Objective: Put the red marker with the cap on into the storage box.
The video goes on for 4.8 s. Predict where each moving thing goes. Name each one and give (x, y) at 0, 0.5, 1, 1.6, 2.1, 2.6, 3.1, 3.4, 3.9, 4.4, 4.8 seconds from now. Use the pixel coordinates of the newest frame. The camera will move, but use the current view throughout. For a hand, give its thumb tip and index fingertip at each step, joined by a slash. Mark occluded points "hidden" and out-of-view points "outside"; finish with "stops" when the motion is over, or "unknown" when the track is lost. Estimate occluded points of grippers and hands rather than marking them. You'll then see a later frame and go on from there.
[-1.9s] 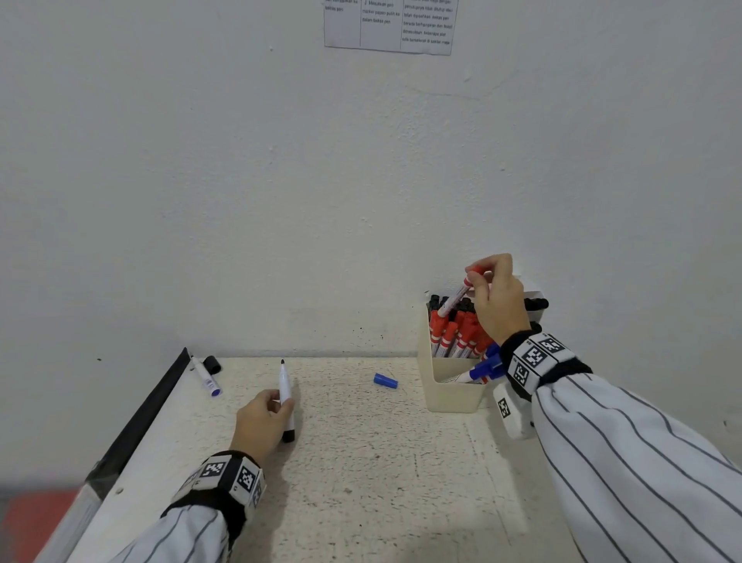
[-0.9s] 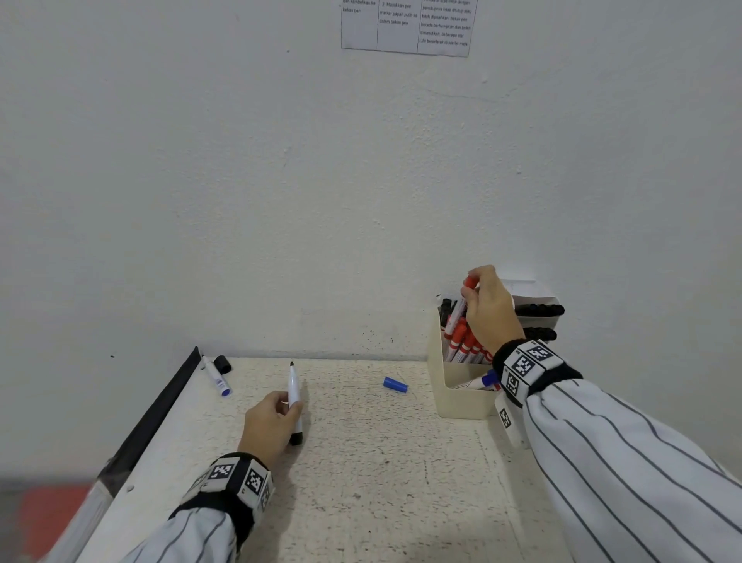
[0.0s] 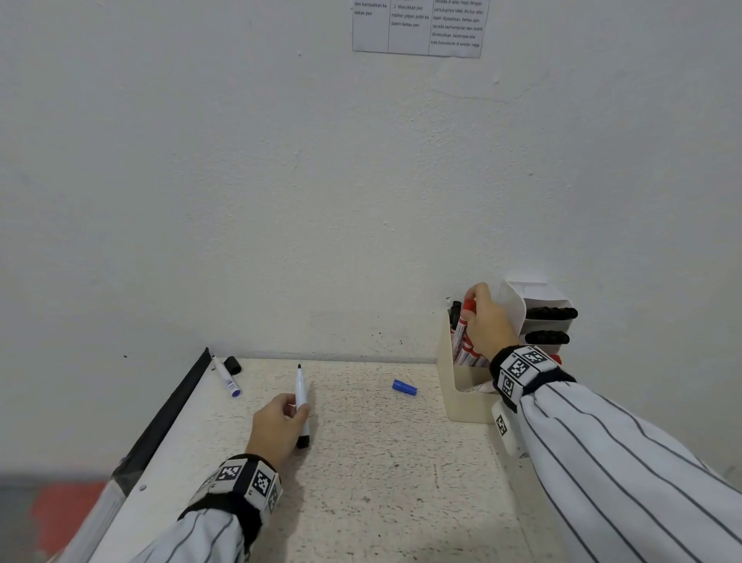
red-capped white marker: (461, 329) (489, 305) (485, 305) (487, 315) (477, 323) (480, 328) (487, 317) (479, 322) (486, 323) (498, 271) (518, 300)
white marker with black tip: (301, 405) (302, 400) (324, 399) (324, 403) stops
left hand: (306, 401)/(299, 397) (306, 396)/(298, 391) (328, 396)/(322, 391) (326, 397)/(321, 393) stops
right hand: (470, 307)/(466, 301) (499, 284)/(498, 276) (502, 288)/(496, 278) (493, 298)/(490, 289) (484, 341)/(472, 299) (475, 303)/(480, 298) (491, 294)/(487, 286) (464, 343)/(472, 294) (480, 317)/(481, 294) (526, 256)/(517, 242) (534, 277)/(518, 262)

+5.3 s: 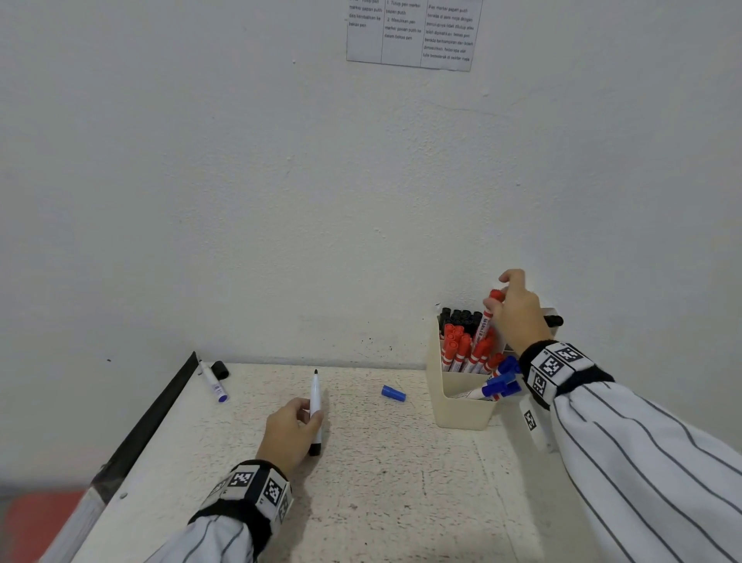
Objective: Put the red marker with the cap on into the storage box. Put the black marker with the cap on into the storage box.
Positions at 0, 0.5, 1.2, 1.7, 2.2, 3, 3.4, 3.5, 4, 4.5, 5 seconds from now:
red-capped white marker: (486, 320) (478, 332) (475, 334) (506, 302) (496, 314) (483, 347) hidden hidden hidden hidden hidden
white marker with black tip: (315, 412) (315, 412) (316, 413) (317, 414) (316, 413) (316, 412) (304, 405) (288, 404) (190, 411) (197, 412) (199, 411)
black marker cap: (219, 370) (219, 370) (219, 370) (219, 370) (219, 370) (219, 370) (219, 370) (219, 370) (219, 370) (219, 366) (235, 365)
left hand: (317, 407)/(315, 403) (318, 407)/(314, 402) (320, 407)/(317, 404) (320, 408)/(316, 404) (320, 407)/(315, 404) (320, 408)/(317, 404) (305, 400)/(302, 396) (291, 399)/(288, 396) (191, 416)/(189, 416) (195, 414)/(196, 415) (199, 413)/(200, 415)
right hand: (493, 296)/(495, 283) (476, 320)/(484, 307) (480, 326)/(481, 314) (507, 276)/(509, 267) (510, 303)/(499, 289) (488, 342)/(476, 328) (465, 318)/(456, 321) (438, 319)/(428, 321) (273, 381)/(263, 367) (240, 377)/(218, 372) (260, 375)/(235, 353)

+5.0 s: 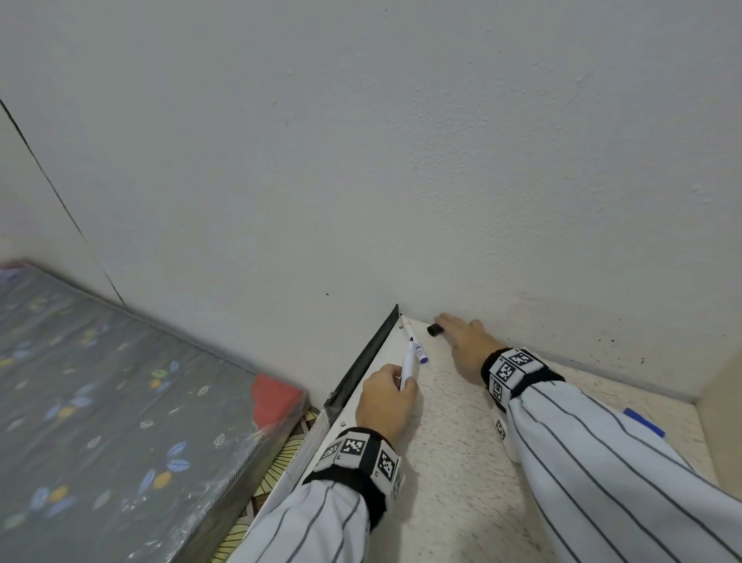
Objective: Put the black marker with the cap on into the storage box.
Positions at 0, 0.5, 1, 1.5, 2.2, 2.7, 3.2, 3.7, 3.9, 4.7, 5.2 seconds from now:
white marker with black tip: (408, 369) (410, 369) (429, 373) (492, 405) (540, 440) (556, 434) (584, 452) (589, 451) (604, 457) (608, 454) (576, 431)
black marker cap: (436, 329) (451, 343) (477, 333) (539, 381) (575, 430) (589, 426) (617, 444) (620, 443) (614, 446) (613, 441) (617, 412)
left hand: (409, 372)/(408, 372) (410, 373)/(410, 374) (426, 374)/(430, 365) (479, 406)/(486, 390) (548, 446)/(553, 426) (580, 440)/(575, 404) (621, 452)/(605, 488) (620, 451)/(591, 488) (625, 447)/(601, 498) (631, 444)/(598, 490) (577, 382)/(583, 426)
right hand: (464, 347)/(438, 317) (450, 344)/(454, 339) (477, 342)/(465, 327) (543, 388)/(538, 376) (570, 397)/(588, 443) (588, 391)/(602, 436) (617, 407)/(640, 455) (624, 403)/(660, 457) (613, 407)/(639, 455) (613, 405)/(639, 452) (616, 389)/(620, 410)

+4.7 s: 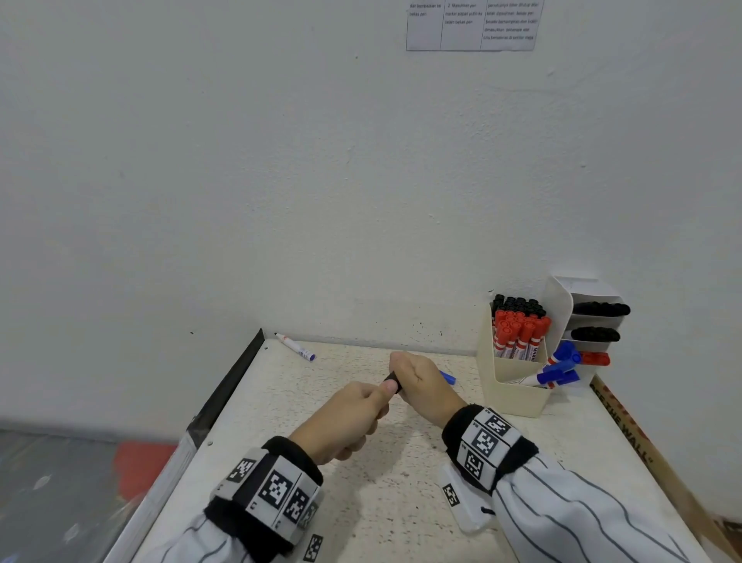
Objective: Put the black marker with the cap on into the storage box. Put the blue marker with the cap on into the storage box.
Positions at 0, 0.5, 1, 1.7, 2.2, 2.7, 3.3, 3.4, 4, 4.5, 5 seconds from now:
white marker with black tip: (386, 388) (376, 383) (484, 331) (582, 328) hidden hidden hidden hidden hidden hidden hidden
black marker cap: (393, 381) (398, 363) (507, 308) (606, 325) (572, 333) stops
white marker with blue tip: (296, 347) (296, 347) (293, 344) (327, 372) (338, 389) (349, 395) (358, 400) (360, 401) (360, 405) (346, 397) (349, 402)
bunch of blue-capped markers: (540, 377) (540, 377) (540, 377) (540, 377) (540, 377) (540, 377) (541, 378) (541, 378) (513, 362) stops
left hand: (394, 376)/(377, 410) (373, 349)/(387, 381) (314, 357)/(306, 355) (328, 363)/(317, 370) (348, 371)/(339, 382) (357, 383)/(349, 383) (366, 387)/(358, 387) (367, 389)/(360, 388) (369, 393)/(361, 392) (346, 385)/(349, 382) (350, 388)/(355, 384)
right hand: (393, 358)/(403, 382) (395, 347)/(400, 361) (504, 304)/(500, 286) (606, 324)/(606, 310) (583, 332)/(578, 332) (573, 332)/(575, 335) (571, 345)/(582, 347) (558, 356)/(569, 363) (506, 354)/(502, 340) (424, 369)/(420, 352) (436, 376)/(433, 374)

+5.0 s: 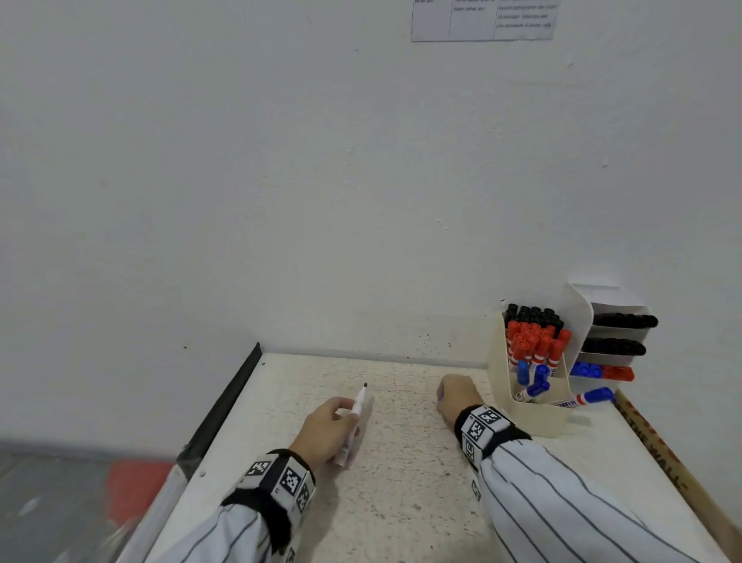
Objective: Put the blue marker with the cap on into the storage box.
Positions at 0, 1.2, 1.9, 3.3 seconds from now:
white marker with blue tip: (352, 425) (439, 429) (575, 375) hidden
blue marker cap: hidden (455, 424) (604, 356) hidden
left hand: (354, 410)/(359, 405) (438, 421)/(440, 445) (544, 400)/(514, 354) (528, 433)/(526, 391)
right hand: (446, 393)/(442, 390) (450, 408)/(455, 423) (585, 353)/(582, 346) (578, 393)/(566, 357)

